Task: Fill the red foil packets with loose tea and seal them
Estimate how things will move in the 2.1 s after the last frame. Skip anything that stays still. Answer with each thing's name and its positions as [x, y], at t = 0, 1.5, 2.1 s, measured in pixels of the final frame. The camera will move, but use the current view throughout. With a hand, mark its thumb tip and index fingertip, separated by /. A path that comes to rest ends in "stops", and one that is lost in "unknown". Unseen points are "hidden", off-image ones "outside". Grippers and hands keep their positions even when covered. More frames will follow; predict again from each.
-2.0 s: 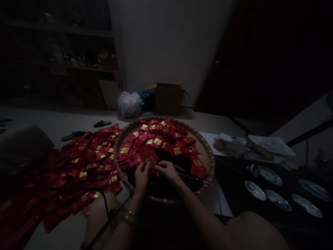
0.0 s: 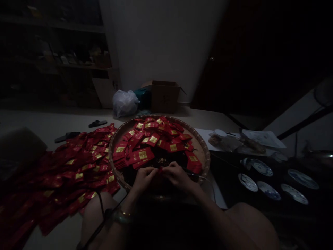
red foil tea packet: [158, 176] [159, 172] [142, 159]
left hand: [159, 168]/[160, 172] [158, 172]/[160, 165] [147, 163]/[139, 154]
right hand: [165, 174]/[160, 173] [161, 159]/[153, 173] [176, 197]/[172, 169]

